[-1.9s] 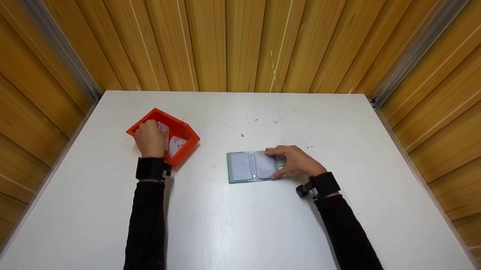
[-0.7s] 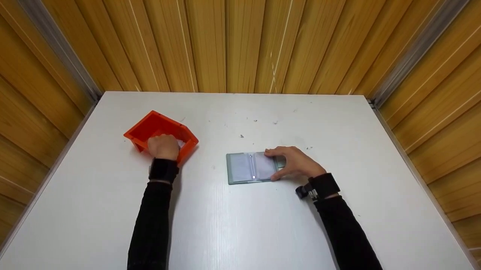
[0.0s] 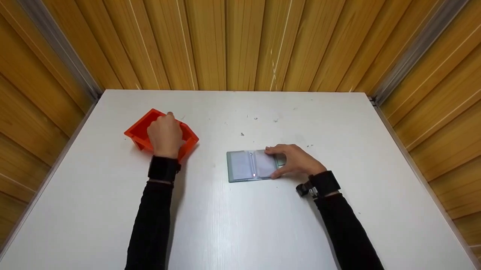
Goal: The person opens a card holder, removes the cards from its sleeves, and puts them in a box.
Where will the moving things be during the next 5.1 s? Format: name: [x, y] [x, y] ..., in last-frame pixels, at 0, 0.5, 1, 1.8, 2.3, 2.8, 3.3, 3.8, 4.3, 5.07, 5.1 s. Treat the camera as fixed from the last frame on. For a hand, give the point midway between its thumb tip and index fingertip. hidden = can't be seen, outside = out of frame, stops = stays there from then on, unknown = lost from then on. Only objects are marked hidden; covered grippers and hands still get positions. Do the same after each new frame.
left hand: [180, 125] [250, 165] [248, 166] [247, 164] [245, 143] [254, 165] [264, 160] stops
right hand: [272, 168] [272, 167] [272, 164] [268, 161] [260, 160] [269, 165] [272, 166] stops

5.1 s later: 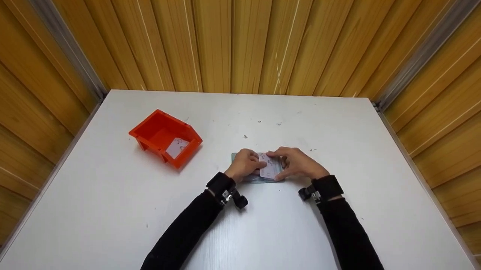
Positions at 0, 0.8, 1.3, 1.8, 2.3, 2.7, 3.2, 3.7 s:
white patterned card: [268, 166] [253, 167] [254, 153] [206, 122] [165, 124] [160, 128] [173, 140] [182, 145]
left hand: [268, 165] [253, 167] [253, 153] [206, 123] [162, 120] [157, 123] [173, 133] [177, 145]

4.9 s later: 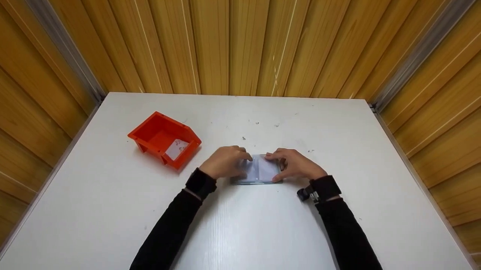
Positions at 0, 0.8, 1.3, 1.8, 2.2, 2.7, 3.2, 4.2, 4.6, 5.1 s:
white patterned card: hidden hidden [268, 169] [268, 169] [270, 168] [270, 168] [265, 167] [244, 145] [236, 139] [170, 119]
left hand: [253, 168] [252, 173] [252, 166] [262, 173] [268, 165] [267, 167] [263, 168] [243, 147] [235, 138] [170, 119]
right hand: [273, 172] [268, 164] [263, 171] [278, 172] stops

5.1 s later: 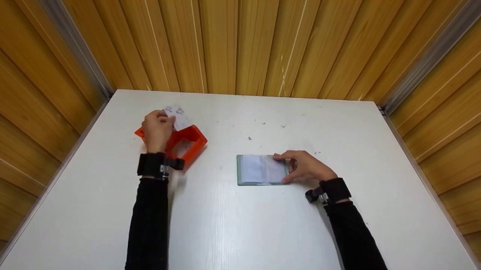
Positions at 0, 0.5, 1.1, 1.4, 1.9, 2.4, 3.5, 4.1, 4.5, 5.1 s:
white patterned card: [177, 118] [168, 133] [180, 144] [181, 145] [178, 146] stops
left hand: [176, 117] [168, 129] [174, 146] [174, 145] [202, 122] [258, 175] [262, 149] [267, 176] [272, 162] [276, 167]
right hand: [283, 173] [282, 173] [283, 173] [282, 173] [283, 173] [280, 172] [268, 158] [282, 171] stops

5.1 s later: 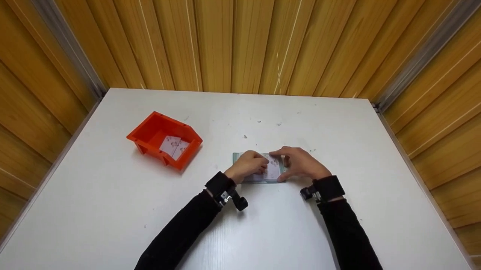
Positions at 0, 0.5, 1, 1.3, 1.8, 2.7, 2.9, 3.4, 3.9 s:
white patterned card: [271, 167] [271, 166] [271, 166] [272, 167] [272, 166] [263, 166] [256, 166] [254, 163] [226, 129]
left hand: [272, 165] [267, 162] [265, 161] [265, 164] [271, 168] [263, 166] [257, 167] [254, 163] [226, 129]

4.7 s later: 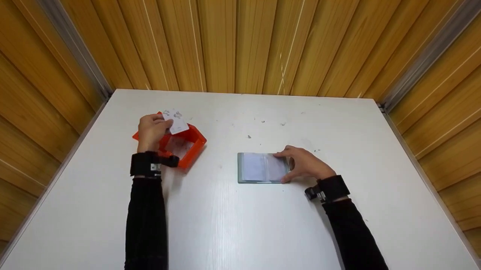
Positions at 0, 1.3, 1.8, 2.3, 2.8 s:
white patterned card: [175, 121] [164, 133] [172, 140] [178, 144] [179, 144]
left hand: [174, 121] [164, 133] [169, 140] stops

